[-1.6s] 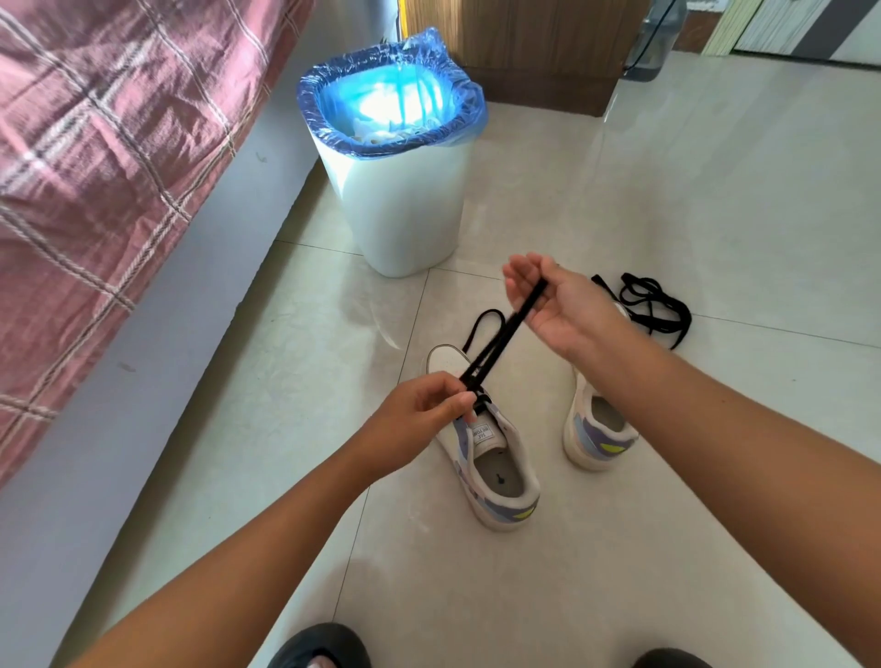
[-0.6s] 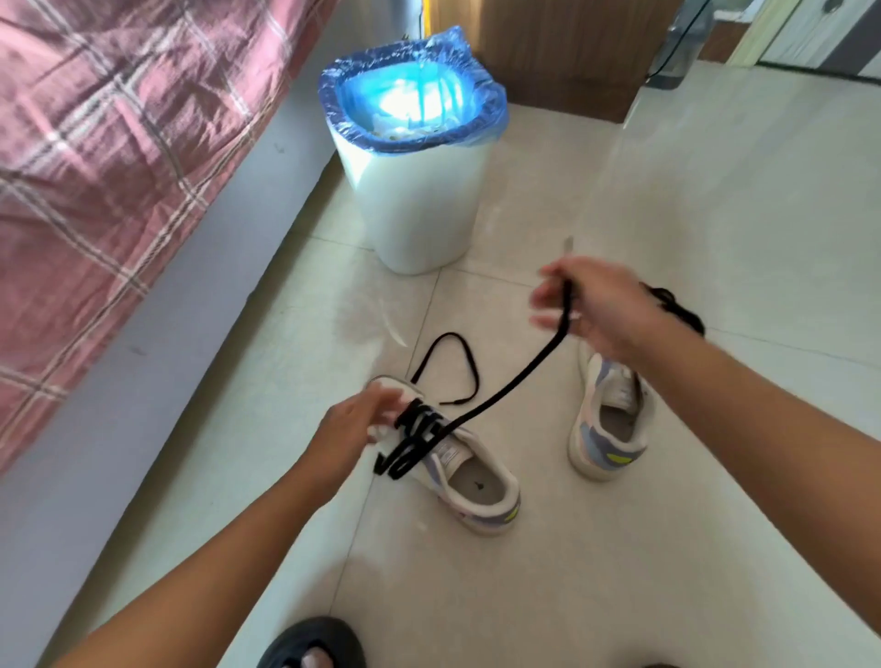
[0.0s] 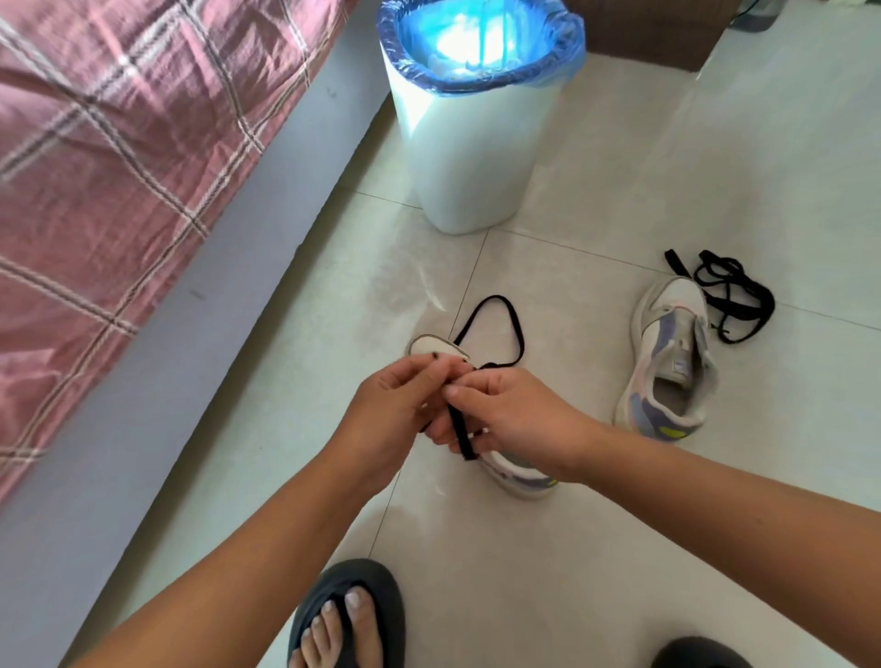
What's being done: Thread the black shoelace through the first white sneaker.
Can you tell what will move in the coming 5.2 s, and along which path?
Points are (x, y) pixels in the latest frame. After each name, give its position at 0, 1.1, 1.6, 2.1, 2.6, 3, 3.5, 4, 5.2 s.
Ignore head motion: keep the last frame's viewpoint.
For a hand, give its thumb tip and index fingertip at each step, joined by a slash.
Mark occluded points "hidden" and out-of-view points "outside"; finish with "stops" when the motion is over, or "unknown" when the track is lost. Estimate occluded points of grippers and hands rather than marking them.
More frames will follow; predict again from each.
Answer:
white sneaker with purple panels: (482, 420) (473, 356) (515, 287) (523, 292) (527, 299) (529, 293) (533, 295) (540, 315) (550, 361)
black shoelace: (465, 399) (480, 337) (513, 276) (504, 292) (507, 298) (509, 291) (509, 270) (511, 310) (523, 354)
left hand: (454, 363)/(472, 369) (481, 344)/(494, 354) (528, 301)/(513, 338) (520, 306)/(490, 333) (525, 317)/(493, 336) (524, 297)/(490, 317) (513, 279)/(513, 282) (522, 292)/(523, 296) (557, 311)/(547, 319)
right hand: (442, 389)/(431, 410) (503, 357)/(490, 357) (558, 298)/(536, 292) (555, 303)/(538, 291) (549, 306)/(543, 296) (550, 300)/(542, 293) (551, 300)/(540, 289) (543, 315)/(536, 299) (560, 307)/(584, 327)

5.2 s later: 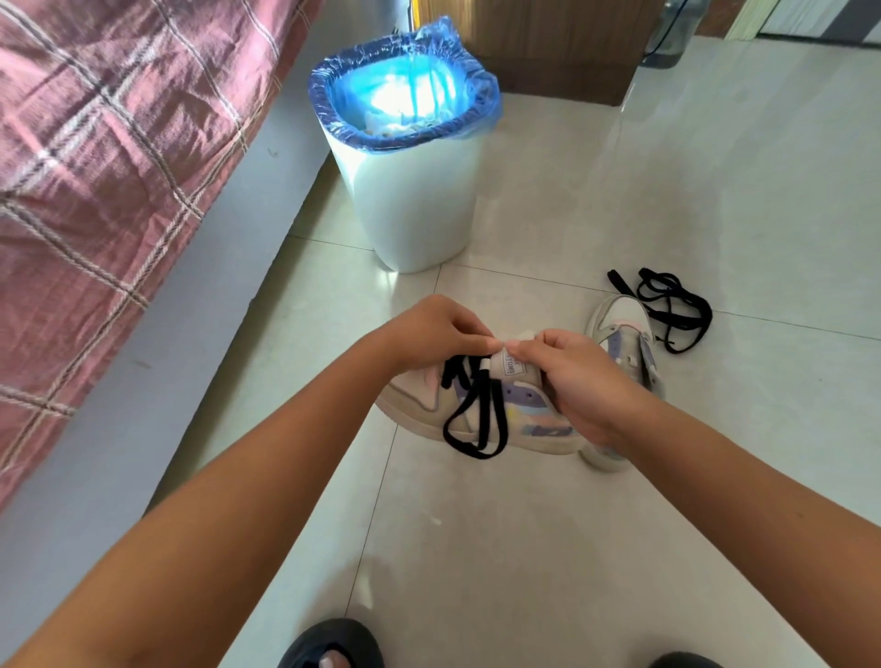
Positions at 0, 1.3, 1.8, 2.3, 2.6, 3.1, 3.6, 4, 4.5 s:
white sneaker with purple panels: (496, 397) (456, 452) (444, 445) (460, 430) (448, 440) (442, 439) stops
black shoelace: (475, 388) (496, 382) (444, 408) (442, 396) (439, 406) stops
left hand: (501, 345)/(493, 353) (632, 293)/(642, 283) (448, 491)/(425, 443) (347, 410)/(337, 435) (436, 447)/(432, 401) (432, 437)/(433, 451) (429, 457)/(411, 418) (416, 414)/(413, 401) (413, 396)/(397, 425)
right hand: (503, 341)/(526, 360) (450, 443)/(444, 445) (463, 462)/(462, 416) (480, 431)/(485, 410) (468, 451)/(481, 430) (456, 455)/(475, 448) (447, 458)/(469, 446) (453, 450)/(474, 442) (485, 403)/(482, 398)

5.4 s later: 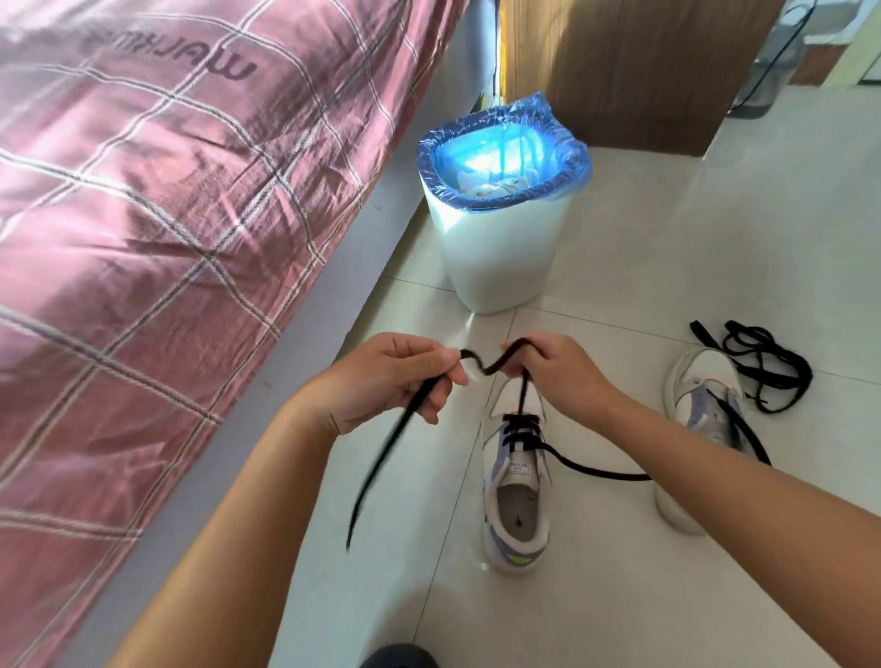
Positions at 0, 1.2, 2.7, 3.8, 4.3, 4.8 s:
black shoelace: (520, 420) (507, 436) (518, 439) stops
left hand: (457, 356)/(463, 383) (492, 446)/(489, 442) (494, 477)/(478, 462) (490, 480)/(480, 482) (493, 479)/(480, 485) (506, 425)/(503, 442)
right hand: (516, 345)/(496, 354) (511, 463)/(512, 456) outside (528, 534)/(533, 530) (549, 621)/(562, 616) (513, 474)/(522, 487)

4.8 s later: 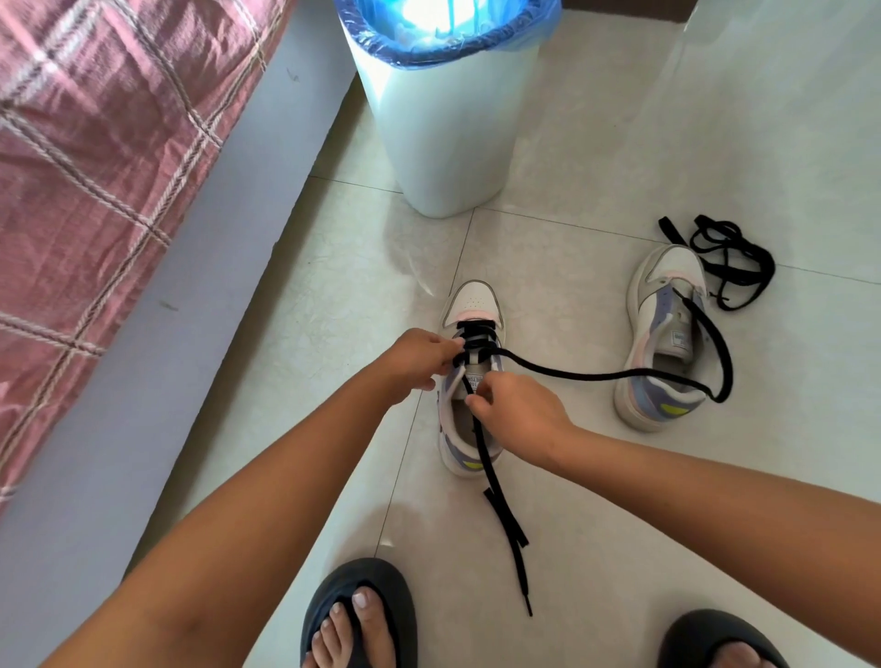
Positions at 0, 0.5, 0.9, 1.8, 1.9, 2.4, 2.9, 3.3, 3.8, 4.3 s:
white sneaker with purple panels: (471, 379) (471, 379) (476, 382) (469, 381) (461, 380) (409, 364) stops
black shoelace: (476, 347) (478, 348) (484, 350) (473, 349) (464, 348) (414, 332) stops
left hand: (463, 339)/(460, 357) (448, 345)/(450, 357) (446, 401)/(435, 409) (440, 402)/(433, 416) (428, 401)/(423, 417) (381, 386)/(375, 405) (384, 382)/(372, 400) (391, 338)/(382, 335) (404, 342)/(412, 340) (409, 345)/(417, 342)
right hand: (470, 389)/(480, 401) (476, 398)/(485, 410) (477, 420)/(487, 429) (543, 349)/(533, 342) (563, 325)/(555, 316) (748, 236)/(726, 233) (688, 319)/(653, 332) (603, 291)/(558, 322) (440, 342)/(442, 319) (429, 341)/(427, 319)

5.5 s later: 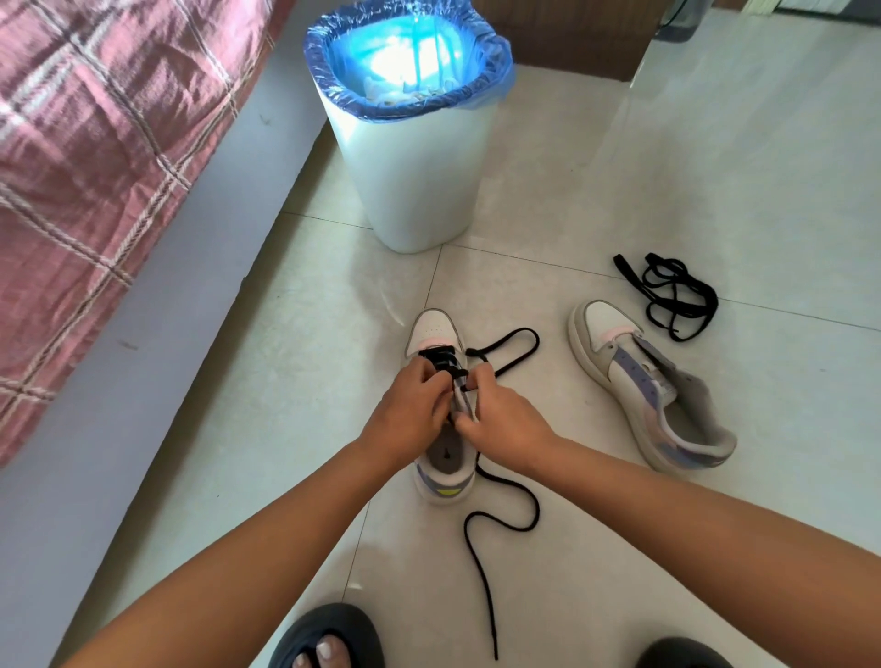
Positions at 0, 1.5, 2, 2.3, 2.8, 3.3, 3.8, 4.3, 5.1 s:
white sneaker with purple panels: (442, 405) (456, 396) (457, 395) (454, 396) (455, 399) (454, 399) (468, 390) stops
black shoelace: (452, 366) (468, 368) (470, 368) (469, 366) (469, 367) (466, 367) (475, 379) (472, 381) (472, 371)
left hand: (446, 390)/(443, 393) (469, 386)/(456, 372) (463, 385)/(451, 383) (463, 385)/(450, 381) (460, 385)/(447, 378) (461, 386)/(459, 393) (347, 507)/(337, 522) (342, 462)/(339, 483) (283, 371)/(281, 387)
right hand: (454, 412)/(469, 392) (487, 378)/(493, 364) (492, 381)/(490, 382) (528, 333)/(518, 332) (539, 334)/(525, 318) (472, 404)/(494, 399) (491, 394)/(505, 394) (475, 411)/(500, 419) (563, 360)/(572, 387)

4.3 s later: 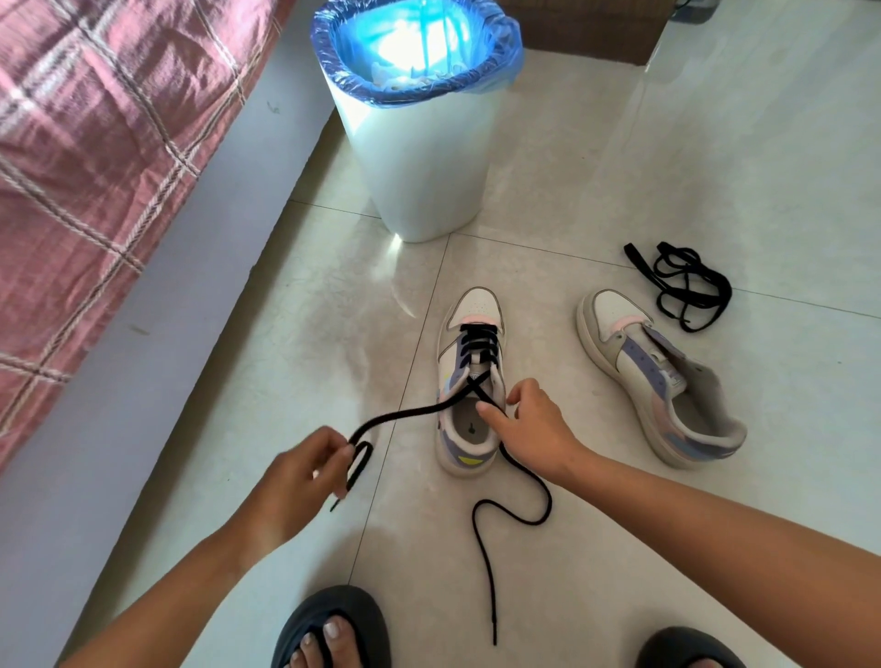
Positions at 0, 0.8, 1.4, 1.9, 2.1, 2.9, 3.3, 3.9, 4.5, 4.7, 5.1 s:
black shoelace: (478, 369) (477, 359) (477, 359) (398, 356) (441, 358) (471, 348) (473, 349) (470, 346) (459, 355) stops
left hand: (348, 447)/(345, 468) (290, 358)/(289, 373) (264, 323)/(272, 349) (317, 375)/(322, 400) (331, 441)/(342, 455) (448, 362)/(445, 354) (450, 368)/(450, 360) (457, 366)/(448, 372) (421, 398)/(428, 380) (424, 400)/(432, 386) (440, 395)/(426, 374)
right hand: (480, 399)/(506, 408) (570, 348)/(579, 376) (546, 356)/(552, 330) (394, 290)/(385, 299) (372, 275)/(366, 269) (472, 384)/(465, 393) (470, 384)/(464, 394) (466, 379)/(460, 391) (489, 416)/(462, 413) (549, 577)/(541, 585) (458, 411)/(465, 404)

